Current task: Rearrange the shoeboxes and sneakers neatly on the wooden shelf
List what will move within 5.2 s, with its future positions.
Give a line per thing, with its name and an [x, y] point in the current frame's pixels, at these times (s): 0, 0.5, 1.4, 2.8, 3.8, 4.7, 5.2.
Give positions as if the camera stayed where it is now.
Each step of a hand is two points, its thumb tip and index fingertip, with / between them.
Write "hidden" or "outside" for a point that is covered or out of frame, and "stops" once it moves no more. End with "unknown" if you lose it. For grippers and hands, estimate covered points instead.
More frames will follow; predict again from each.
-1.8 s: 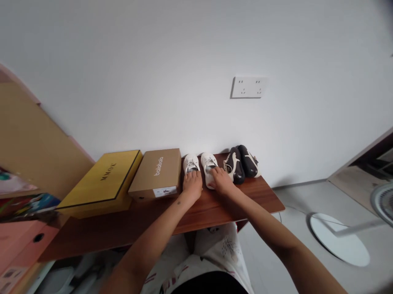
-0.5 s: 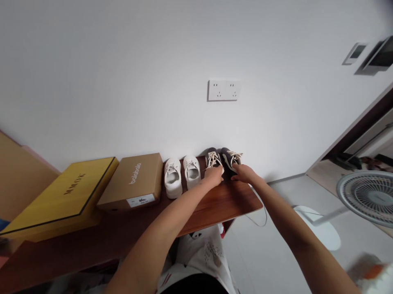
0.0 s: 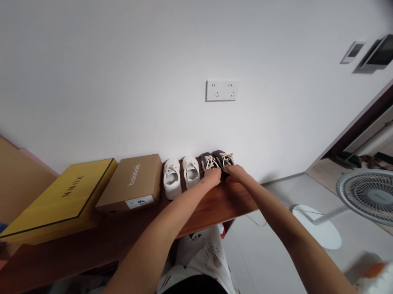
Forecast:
black sneaker with beige laces: [225, 162] [225, 161] [224, 168] [224, 168] [224, 168] [225, 162] [232, 158]
left hand: [220, 183]/[219, 175] [219, 182]/[219, 173] [45, 227]/[48, 235] [82, 235]/[80, 236] [179, 183]/[179, 183] [211, 182]/[209, 172] unknown
right hand: [228, 182]/[226, 173] [229, 181]/[226, 172] [131, 199]/[134, 203] [125, 214]/[120, 207] [198, 181]/[202, 181] [226, 175]/[232, 170] [240, 166]/[241, 166]

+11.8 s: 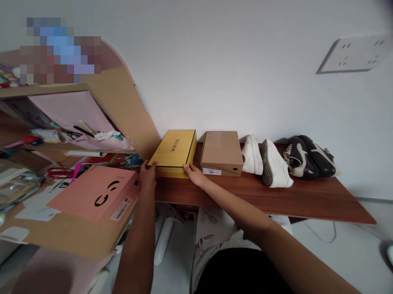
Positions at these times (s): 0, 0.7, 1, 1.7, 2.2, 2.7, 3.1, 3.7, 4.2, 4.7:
brown cardboard shoebox: [221, 152] [219, 152] [218, 152] [209, 149] [212, 149] [215, 149] [216, 149] [223, 145] [217, 148] [217, 151]
left hand: [156, 162]/[149, 161] [208, 173]/[201, 165] [210, 175]/[205, 169] [203, 156]/[193, 147] [209, 159]/[201, 149] [212, 162]/[203, 149] [211, 168]/[204, 160] [208, 164]/[204, 162] [206, 162]/[197, 157] [207, 163]/[198, 157]

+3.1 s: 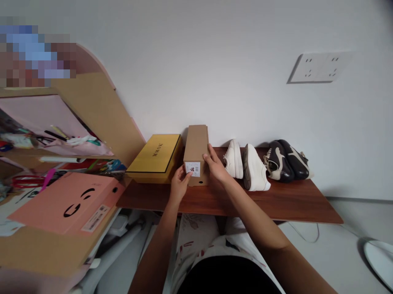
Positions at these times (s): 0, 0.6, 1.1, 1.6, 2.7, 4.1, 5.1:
white sneaker: [255, 169] [255, 169] [255, 169] [255, 169] [256, 168] [249, 159] [246, 159]
left hand: [191, 173]/[186, 165] [187, 169]/[185, 167] [187, 167]/[179, 162] [188, 168]/[181, 162] [226, 173]/[221, 164] [238, 175]/[238, 167] [245, 175]/[245, 163]
right hand: [204, 154]/[208, 143] [228, 161]/[225, 153] [217, 166]/[218, 161] [215, 168]/[217, 165] [266, 174]/[263, 169] [253, 179]/[252, 169] [250, 174]/[251, 164]

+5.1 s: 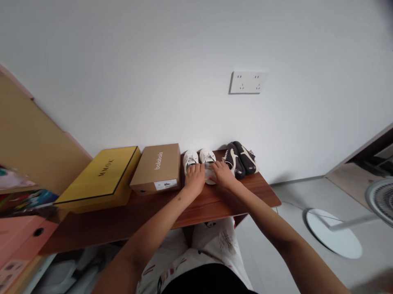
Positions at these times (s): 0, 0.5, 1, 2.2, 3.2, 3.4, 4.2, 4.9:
yellow shoebox: [101, 177] [101, 177] [101, 177] [101, 177] [103, 176] [103, 177] [95, 172] [106, 177]
left hand: [206, 180]/[205, 168] [237, 179]/[228, 166] [240, 178]/[238, 170] [236, 175]/[239, 167] [80, 198]/[85, 204] [86, 196]/[84, 203] [105, 206]/[105, 203] [114, 210]/[113, 210]
right hand: [211, 177]/[210, 168] [248, 169]/[252, 168] [249, 174]/[251, 168] [247, 174]/[245, 165] [165, 180]/[167, 185] [162, 178]/[168, 181] [152, 190]/[147, 178] [152, 198]/[145, 190]

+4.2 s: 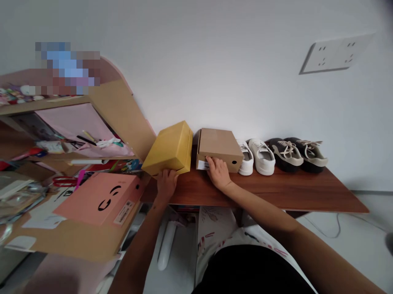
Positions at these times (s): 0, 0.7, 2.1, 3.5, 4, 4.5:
yellow shoebox: [169, 149] [174, 155] [177, 154] stops
white sneaker: [246, 158] [246, 158] [246, 149] [243, 153] stops
white sneaker: [262, 156] [262, 156] [268, 151] [267, 155] stops
black sneaker with beige laces: [285, 154] [285, 154] [285, 154] [283, 149] [288, 150] [293, 152]
black sneaker with beige laces: [308, 154] [308, 154] [308, 154] [306, 147] [314, 149] [312, 148]
left hand: [176, 176]/[175, 174] [180, 181]/[179, 181] [248, 159]/[246, 158] [302, 162]/[297, 159] unknown
right hand: [211, 169]/[206, 159] [209, 176]/[202, 169] [273, 162]/[280, 163] [306, 161]/[312, 158] [329, 155]/[329, 156] [327, 163]/[331, 162]

